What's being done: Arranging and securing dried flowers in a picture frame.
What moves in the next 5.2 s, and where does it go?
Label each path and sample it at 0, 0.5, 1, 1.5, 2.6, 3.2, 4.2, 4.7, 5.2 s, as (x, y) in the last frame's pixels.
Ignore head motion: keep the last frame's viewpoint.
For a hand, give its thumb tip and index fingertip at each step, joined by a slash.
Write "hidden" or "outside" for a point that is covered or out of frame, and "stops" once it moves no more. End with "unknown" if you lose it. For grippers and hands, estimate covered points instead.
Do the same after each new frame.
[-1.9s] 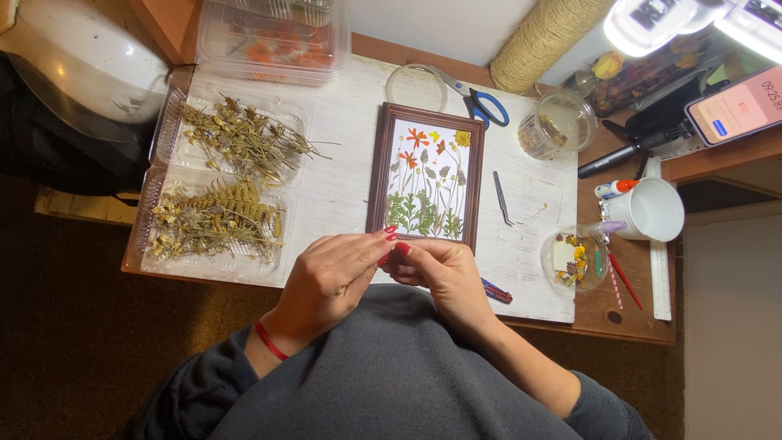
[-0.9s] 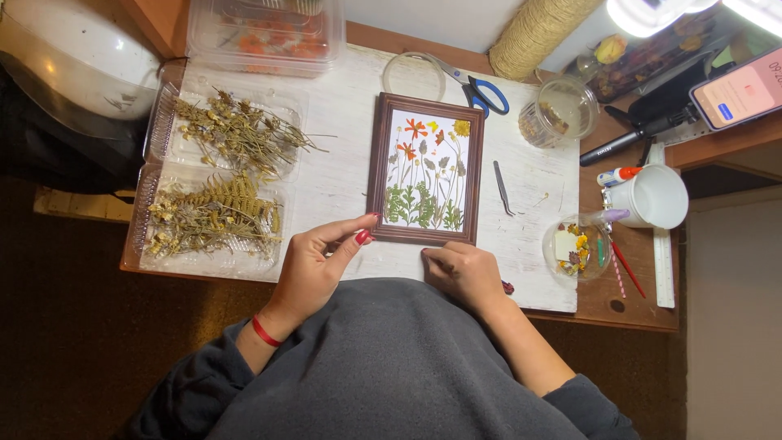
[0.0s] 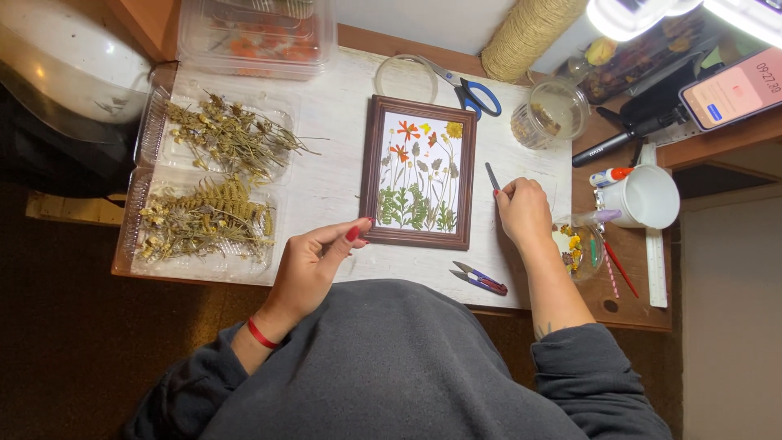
metal tweezers: (495, 185) (515, 171) (456, 200) (423, 216) (428, 214) (429, 211) (429, 211) (469, 189) (454, 171)
left hand: (355, 237)/(366, 220) (315, 211)/(368, 221) (338, 220)/(379, 229) (339, 222)/(381, 230) (334, 223)/(385, 238) (333, 223)/(384, 237) (341, 224)/(387, 231) (371, 241)/(381, 227) (397, 201)/(400, 198)
right hand: (499, 192)/(507, 195) (518, 189)/(521, 179) (466, 213)/(449, 192) (427, 218)/(412, 222) (414, 225)/(413, 216) (414, 225)/(413, 217) (411, 224)/(413, 218) (452, 200)/(455, 193) (438, 187)/(447, 178)

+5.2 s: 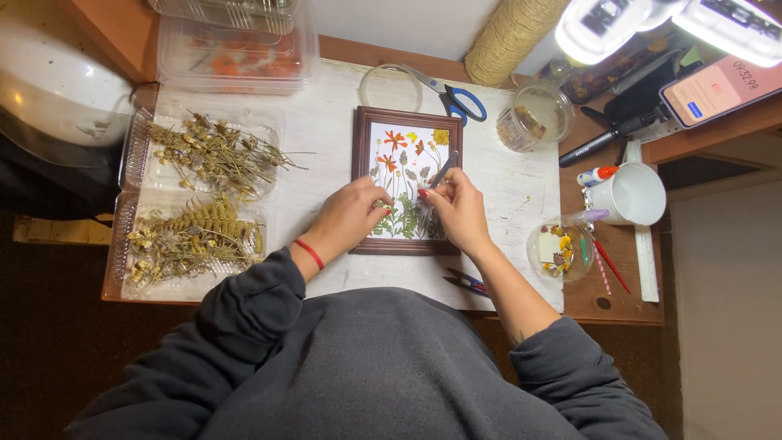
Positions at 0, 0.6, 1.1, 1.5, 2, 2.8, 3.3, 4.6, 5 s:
metal tweezers: (436, 178) (432, 179) (423, 180) (418, 177) stops
right hand: (425, 192)/(433, 184) (422, 194)/(433, 188) (413, 195)/(421, 187) (409, 195)/(416, 185) stops

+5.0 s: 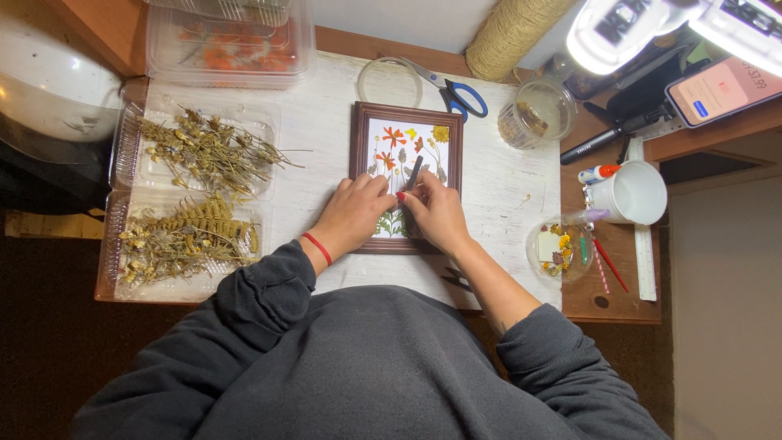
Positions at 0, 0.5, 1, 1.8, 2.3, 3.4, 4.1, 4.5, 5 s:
wooden picture frame with pressed flowers: (406, 177) (406, 177) (406, 177) (406, 177) (406, 177) (405, 186) (373, 136) (363, 136) (365, 138)
metal tweezers: (412, 178) (418, 178) (434, 196) (440, 204) (443, 205) (474, 186) (466, 152) (466, 151) (460, 152)
left hand: (380, 209)/(392, 207) (365, 198)/(385, 201) (377, 225)/(380, 217) (386, 236)/(391, 211) (395, 251)/(392, 208) (358, 195)/(359, 180) (309, 161)/(314, 146) (294, 158)/(300, 144) (290, 154)/(299, 143)
right hand: (403, 195)/(413, 191) (409, 193)/(420, 189) (421, 206)/(425, 205) (428, 213)/(430, 214) (432, 211)/(434, 212) (475, 187)/(466, 189) (469, 154)/(455, 145) (467, 154)/(449, 140) (466, 156)/(454, 157)

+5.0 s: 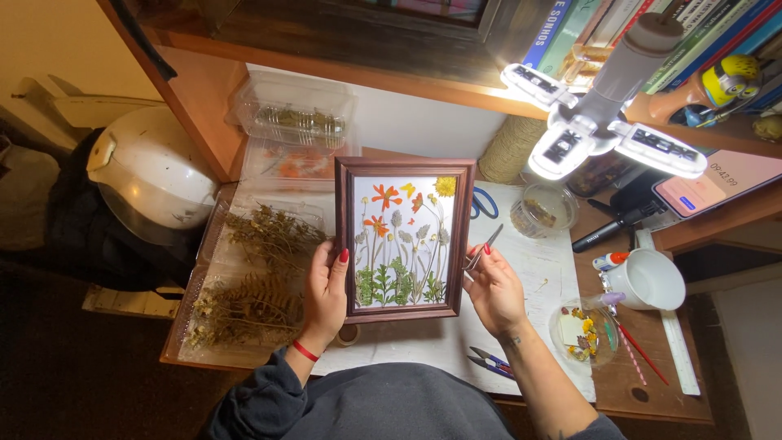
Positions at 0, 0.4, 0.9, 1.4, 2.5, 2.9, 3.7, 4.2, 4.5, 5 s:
wooden picture frame with pressed flowers: (403, 238) (382, 221) (353, 194) (351, 190) (392, 195) (392, 196) (412, 217) (415, 214) (418, 223) (444, 240)
metal tweezers: (484, 248) (496, 243) (488, 270) (488, 271) (486, 275) (487, 274) (484, 274) (483, 274) (484, 282) hidden
left hand: (344, 253)/(351, 243) (325, 240)/(332, 228) (294, 215)/(297, 200) (296, 210)/(300, 199) (339, 207)/(345, 198) (340, 209)/(344, 199) (354, 216)/(358, 211) (357, 218)/(363, 210) (362, 228)/(366, 219) (381, 247)/(388, 234)
right hand: (489, 252)/(479, 252) (495, 249)/(482, 252) (489, 276)/(493, 281) (493, 281)/(497, 284) (490, 282)/(494, 285) (488, 281)/(494, 285) (486, 281)/(492, 285) (485, 281)/(492, 284) (507, 271)/(508, 273) (423, 298)/(433, 251)

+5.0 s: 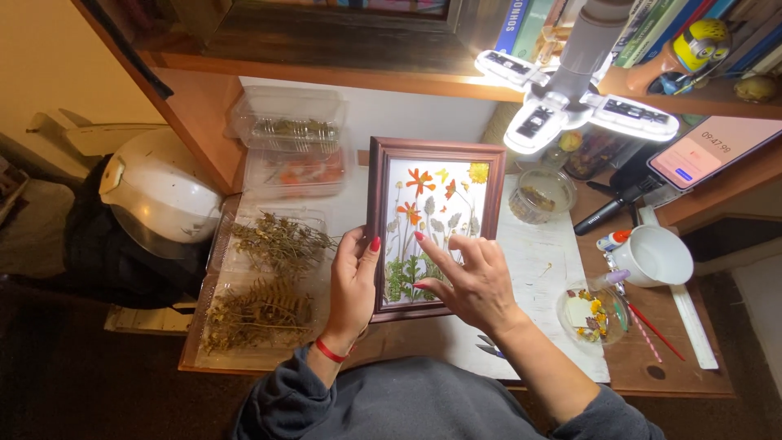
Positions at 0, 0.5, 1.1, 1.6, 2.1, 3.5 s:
wooden picture frame with pressed flowers: (433, 227) (437, 229) (440, 228) (438, 227) (431, 225) (428, 252)
left hand: (374, 241)/(379, 228) (378, 241)/(386, 229) (379, 242)/(387, 230) (377, 239)/(384, 226) (369, 237)/(376, 225) (387, 254)/(389, 244)
right hand: (418, 285)/(422, 239) (418, 282)/(426, 233) (414, 279)/(424, 227) (414, 281)/(424, 229) (433, 267)/(461, 219) (477, 267)/(476, 255)

